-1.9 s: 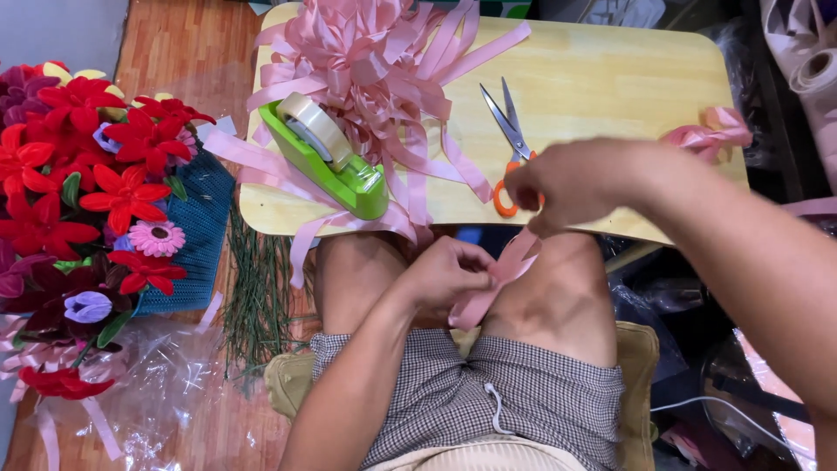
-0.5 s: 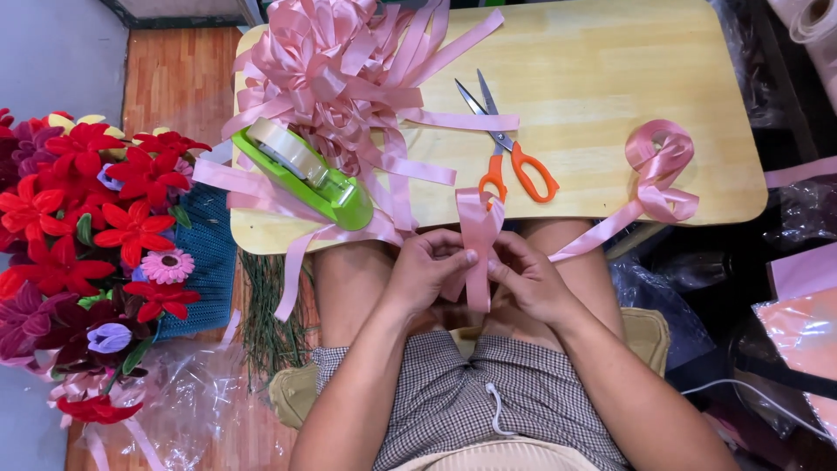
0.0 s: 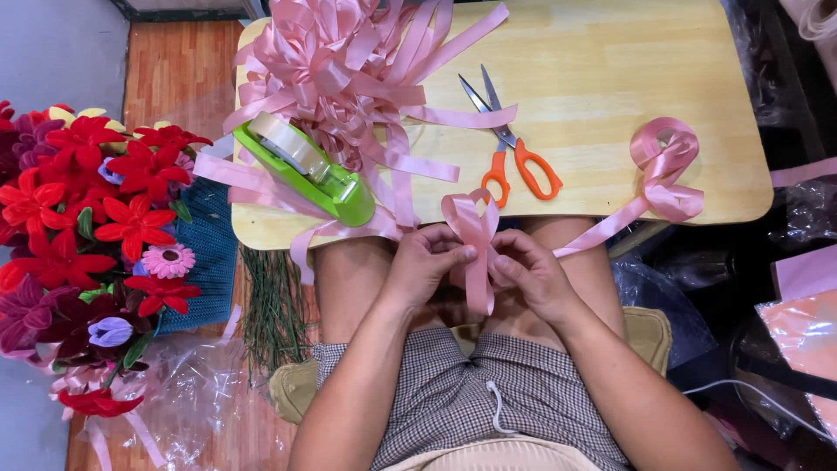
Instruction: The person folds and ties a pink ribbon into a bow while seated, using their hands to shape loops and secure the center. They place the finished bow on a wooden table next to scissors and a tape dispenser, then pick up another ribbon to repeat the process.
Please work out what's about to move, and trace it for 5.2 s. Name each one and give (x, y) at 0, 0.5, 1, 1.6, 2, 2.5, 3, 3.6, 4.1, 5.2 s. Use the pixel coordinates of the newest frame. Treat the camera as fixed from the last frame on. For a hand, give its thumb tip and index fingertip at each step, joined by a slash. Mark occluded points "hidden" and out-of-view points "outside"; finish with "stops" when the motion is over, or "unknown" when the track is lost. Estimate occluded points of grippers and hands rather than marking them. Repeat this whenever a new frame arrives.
pink ribbon bow: (476, 249) (483, 244) (487, 243) (421, 205) (411, 210) (412, 219) (427, 218) (389, 199) (419, 206) (386, 186)
pink ribbon roll: (664, 148) (664, 148) (664, 148) (664, 148) (664, 148) (641, 123) (668, 116) stops
left hand: (476, 248)/(469, 238) (487, 248)/(481, 235) (489, 247)/(483, 238) (423, 207)/(418, 215) (416, 219)/(412, 217) (418, 224)/(416, 224) (433, 222)/(427, 227) (387, 200)/(383, 203) (418, 198)/(412, 198) (386, 180)/(385, 171)
right hand: (497, 250)/(491, 240) (493, 241)/(492, 242) (496, 241)/(494, 239) (482, 274)/(497, 227) (680, 177)/(669, 93) (632, 140)/(679, 45) (483, 227)/(490, 166) (523, 322)/(524, 262) (442, 291)/(488, 208) (572, 308)/(569, 297)

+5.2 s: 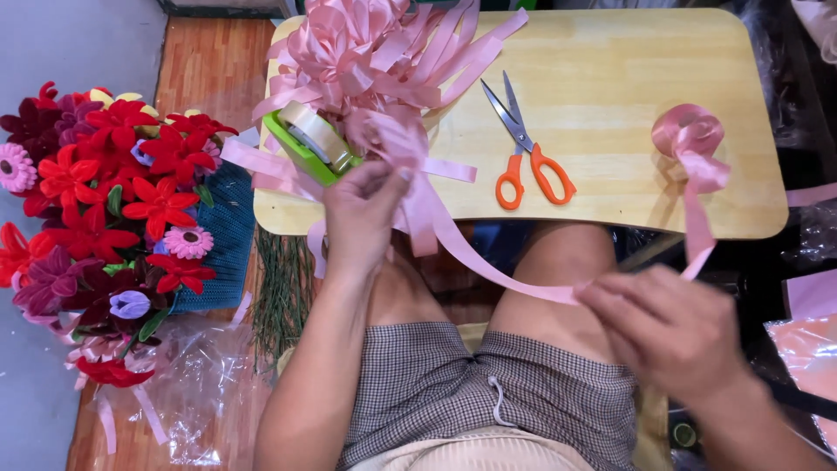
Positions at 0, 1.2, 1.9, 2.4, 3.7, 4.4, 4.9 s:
pink ribbon bow: (408, 177) (498, 262) (535, 328) (522, 340) (467, 318) (540, 356) (457, 291)
left hand: (409, 170)/(408, 163) (504, 261)/(497, 248) (533, 329)/(524, 332) (522, 340)/(519, 329) (468, 314)/(481, 286) (529, 363)/(531, 348) (468, 291)/(466, 277)
right hand: (583, 303)/(581, 291) (512, 252)/(522, 233) (553, 193)/(540, 156) (619, 270)/(513, 255) (472, 316)/(483, 329) (414, 265)/(435, 235) (463, 309)/(462, 290)

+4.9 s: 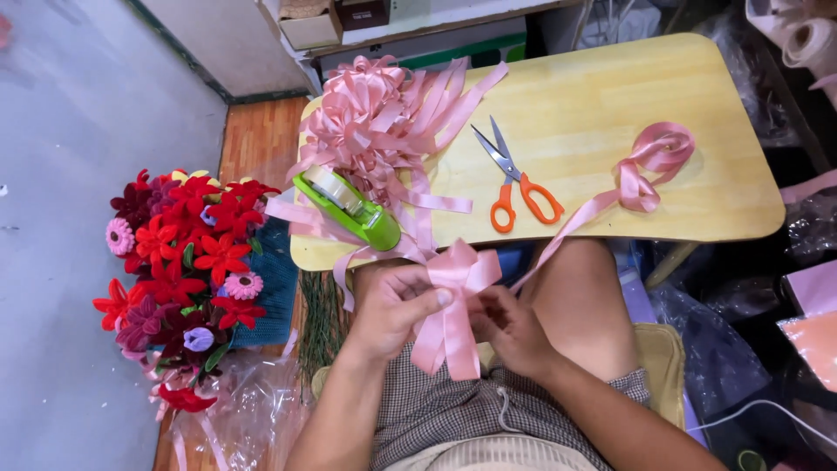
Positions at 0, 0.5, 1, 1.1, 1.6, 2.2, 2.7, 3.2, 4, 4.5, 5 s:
pink ribbon bow: (454, 301) (479, 297) (489, 286) (494, 283) (485, 275) (488, 275) (489, 275) (490, 274) (398, 243) (423, 251) (412, 244)
left hand: (453, 295)/(452, 284) (483, 298)/(480, 293) (491, 290)/(485, 274) (494, 289)/(485, 265) (484, 279)/(478, 270) (490, 281)/(484, 271) (490, 278)/(483, 270) (492, 276)/(488, 269) (394, 245)/(392, 246) (425, 261)/(421, 247) (414, 251)/(411, 245)
right hand: (468, 320)/(466, 303) (486, 305)/(476, 296) (501, 282)/(495, 273) (501, 276)/(495, 272) (490, 286)/(487, 278) (483, 277)/(484, 282) (484, 278)/(484, 282) (492, 278)/(490, 272) (589, 246)/(585, 231) (476, 308)/(480, 247) (547, 312)/(532, 306)

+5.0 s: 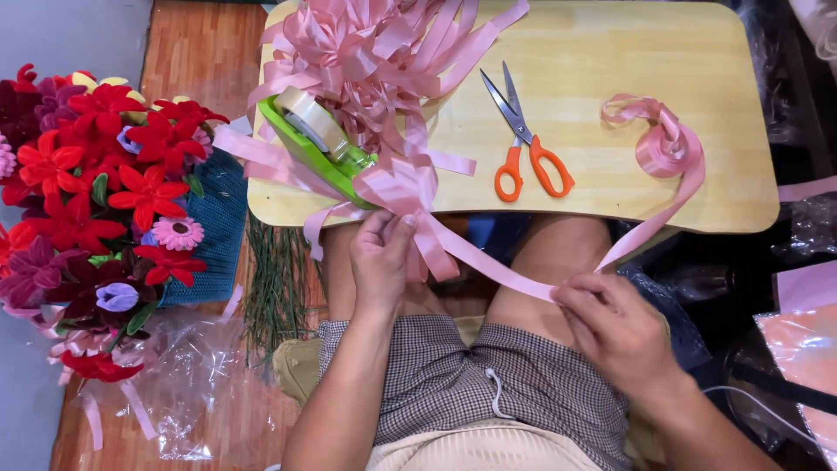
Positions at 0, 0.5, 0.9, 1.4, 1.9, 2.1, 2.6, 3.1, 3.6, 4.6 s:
pink ribbon bow: (408, 209) (474, 258) (471, 261) (471, 275) (480, 277) (482, 251) (496, 246) (524, 325) (474, 311) (505, 275)
left hand: (410, 219)/(406, 211) (474, 256)/(470, 248) (474, 259)/(472, 252) (483, 264)/(479, 252) (489, 274)/(491, 263) (475, 261)/(479, 253) (479, 263)/(483, 255) (511, 321)/(511, 320) (467, 297)/(496, 277) (507, 280)/(500, 266)
right hand: (562, 303)/(548, 296) (500, 245)/(505, 257) (488, 248)/(498, 251) (491, 259)/(486, 238) (503, 268)/(494, 239) (563, 273)/(550, 234) (576, 252)/(550, 235) (528, 224)/(494, 224) (526, 314)/(520, 248) (516, 290)/(521, 275)

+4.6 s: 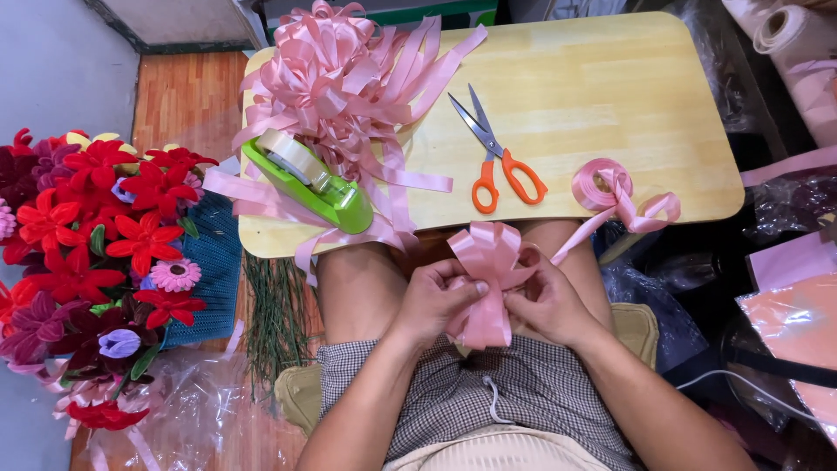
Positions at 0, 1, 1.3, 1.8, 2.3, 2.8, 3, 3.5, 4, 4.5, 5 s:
pink ribbon bow: (488, 281) (484, 273) (485, 272) (483, 274) (485, 274) (486, 273) (487, 273) (478, 248) (450, 227) (393, 221) (358, 215)
pink ribbon roll: (602, 184) (602, 184) (602, 184) (602, 184) (602, 184) (602, 184) (602, 184) (602, 184) (585, 182) (631, 135) (630, 143)
left hand: (489, 286)/(482, 274) (481, 280)/(477, 267) (489, 278)/(482, 266) (490, 286)/(485, 268) (498, 283)/(489, 272) (500, 287)/(492, 273) (499, 285)/(491, 275) (475, 252)/(471, 249) (451, 235)/(450, 230) (391, 234)/(390, 227) (352, 225)/(350, 216)
right hand: (500, 295)/(504, 280) (505, 287)/(499, 275) (476, 276)/(480, 280) (472, 279)/(478, 283) (467, 274)/(474, 278) (462, 271)/(477, 275) (466, 275)/(480, 272) (488, 295)/(499, 249) (575, 206)/(574, 181) (628, 140)/(629, 101) (458, 273)/(464, 215)

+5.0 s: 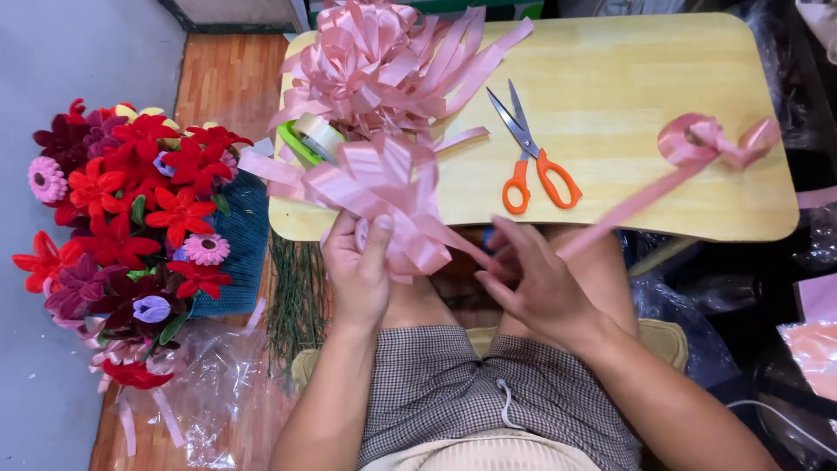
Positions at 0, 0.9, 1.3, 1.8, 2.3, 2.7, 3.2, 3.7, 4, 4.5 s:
pink ribbon bow: (387, 207) (374, 206) (412, 216) (481, 277) (481, 291) (483, 291) (491, 285) (470, 278) (464, 223) (483, 212)
left hand: (380, 216)/(379, 206) (370, 203)/(359, 213) (409, 221)/(405, 226) (489, 277)/(486, 271) (501, 291)/(498, 279) (495, 293)/(497, 279) (493, 290)/(481, 287) (469, 277)/(461, 266) (438, 148)/(478, 157) (487, 239)/(480, 244)
right hand: (482, 273)/(493, 215) (469, 298)/(468, 274) (563, 269)/(566, 257) (488, 281)/(498, 257) (495, 289)/(498, 261) (486, 284)/(464, 241) (504, 297)/(460, 212) (488, 271)/(478, 181) (495, 248)/(504, 171) (498, 230)/(526, 193)

